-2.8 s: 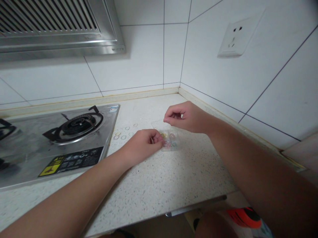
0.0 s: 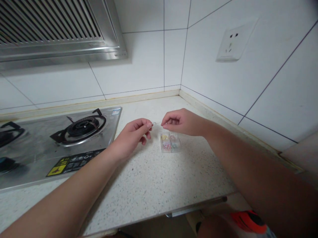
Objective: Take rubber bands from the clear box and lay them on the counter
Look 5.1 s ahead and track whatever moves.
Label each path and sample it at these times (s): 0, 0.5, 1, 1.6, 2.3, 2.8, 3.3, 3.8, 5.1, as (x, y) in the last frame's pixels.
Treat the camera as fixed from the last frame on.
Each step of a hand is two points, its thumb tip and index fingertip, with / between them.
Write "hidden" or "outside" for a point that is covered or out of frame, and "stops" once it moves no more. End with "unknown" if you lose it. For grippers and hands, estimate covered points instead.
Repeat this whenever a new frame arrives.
pale blue-white rubber band: (155, 125) (157, 127) (160, 123) (160, 128) (160, 127) (159, 127) (162, 126) (162, 129) (164, 128)
left hand: (154, 124)/(152, 129) (159, 125)/(157, 133) (159, 125)/(157, 130) (164, 132)/(157, 132) (162, 128)/(158, 131) (161, 127)/(159, 131) (162, 129)/(160, 132) (164, 131)/(161, 134) (167, 134)/(161, 134)

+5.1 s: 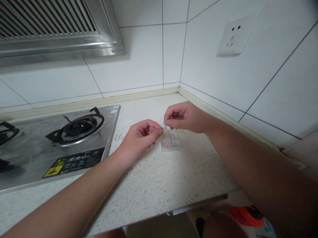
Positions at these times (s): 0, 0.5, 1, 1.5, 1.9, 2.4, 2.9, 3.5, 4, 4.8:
pale blue-white rubber band: (164, 126) (170, 120) (172, 124) (174, 139) (173, 140) (172, 140) (173, 144) hidden hidden hidden
left hand: (167, 132)/(161, 132) (167, 135)/(163, 137) (167, 135)/(164, 138) (167, 136)/(164, 138) (168, 138)/(166, 140) (168, 139)/(167, 142) (168, 148)/(169, 150) (143, 133)/(144, 124) (141, 132)/(143, 131) (134, 128)/(138, 128)
right hand: (164, 125)/(166, 125) (164, 121)/(166, 122) (167, 125)/(168, 125) (177, 141)/(177, 141) (178, 144)/(179, 145) (177, 143)/(177, 146) (173, 143)/(178, 145) (170, 130)/(171, 131) stops

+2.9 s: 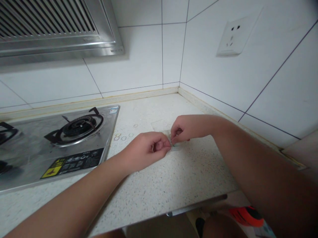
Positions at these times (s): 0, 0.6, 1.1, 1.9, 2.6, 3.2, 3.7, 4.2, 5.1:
white rubber band: (136, 126) hidden hidden hidden hidden hidden hidden (151, 126) (160, 129)
left hand: (168, 149)/(168, 150) (143, 134)/(143, 124) (140, 132)/(142, 131) (133, 128)/(137, 129) (135, 129)/(134, 130) (134, 129)/(133, 131) (137, 127)/(136, 127) (151, 124)/(148, 124) (158, 128)/(157, 127)
right hand: (173, 143)/(177, 145) (169, 130)/(170, 131) (170, 129)/(172, 131) (171, 128)/(172, 131) (171, 129)/(173, 131) (172, 129)/(172, 131) (171, 129)/(172, 131) (163, 132)/(163, 132) (161, 138)/(163, 135)

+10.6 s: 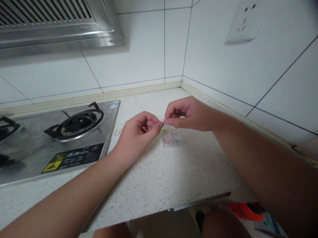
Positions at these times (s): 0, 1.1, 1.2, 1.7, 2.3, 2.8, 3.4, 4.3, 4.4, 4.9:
white rubber band: (164, 121) (163, 121) (163, 121) (164, 121) (165, 121) (164, 121) (164, 120) (165, 121) (165, 121) (170, 117)
left hand: (165, 125)/(159, 125) (168, 127)/(161, 126) (167, 126)/(161, 126) (167, 127)/(162, 126) (167, 127)/(163, 125) (167, 127)/(162, 126) (168, 123)/(162, 125) (167, 125)/(161, 126) (167, 125)/(162, 126) (168, 143)/(171, 144)
right hand: (165, 126)/(167, 125) (164, 125)/(166, 123) (164, 125)/(167, 122) (164, 125)/(168, 122) (166, 123)/(167, 122) (166, 123)/(169, 122) (166, 123)/(169, 122) (165, 128)/(169, 123) (165, 127)/(169, 122) (167, 120)/(170, 119)

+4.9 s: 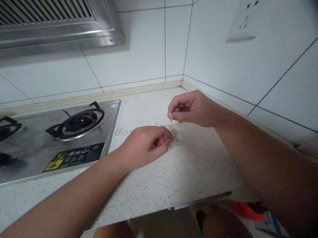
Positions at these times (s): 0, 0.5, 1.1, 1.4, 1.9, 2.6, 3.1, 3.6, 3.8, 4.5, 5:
white rubber band: (170, 116) (173, 116) (177, 122) (176, 128) hidden hidden hidden hidden hidden hidden hidden
yellow rubber band: (118, 132) (118, 132) (118, 132) (118, 132) hidden hidden hidden (148, 120) (156, 117) (161, 119) (161, 118)
left hand: (168, 142)/(171, 143) (169, 145)/(171, 147) (160, 139)/(163, 140) (158, 138)/(162, 138) (137, 118)/(138, 117) (118, 129)/(118, 129) (119, 129)/(117, 131) (147, 121)/(145, 124) (155, 117)/(152, 122) (161, 119)/(156, 126) (159, 118)/(154, 123)
right hand: (168, 119)/(170, 118) (167, 118)/(172, 117) (178, 120)/(179, 122) (177, 126)/(178, 127) (176, 116)/(178, 118) (177, 113)/(177, 115) (176, 115)/(175, 117) (167, 119)/(166, 119) (163, 123)/(163, 123) (160, 123)/(162, 122) (162, 121)/(165, 121)

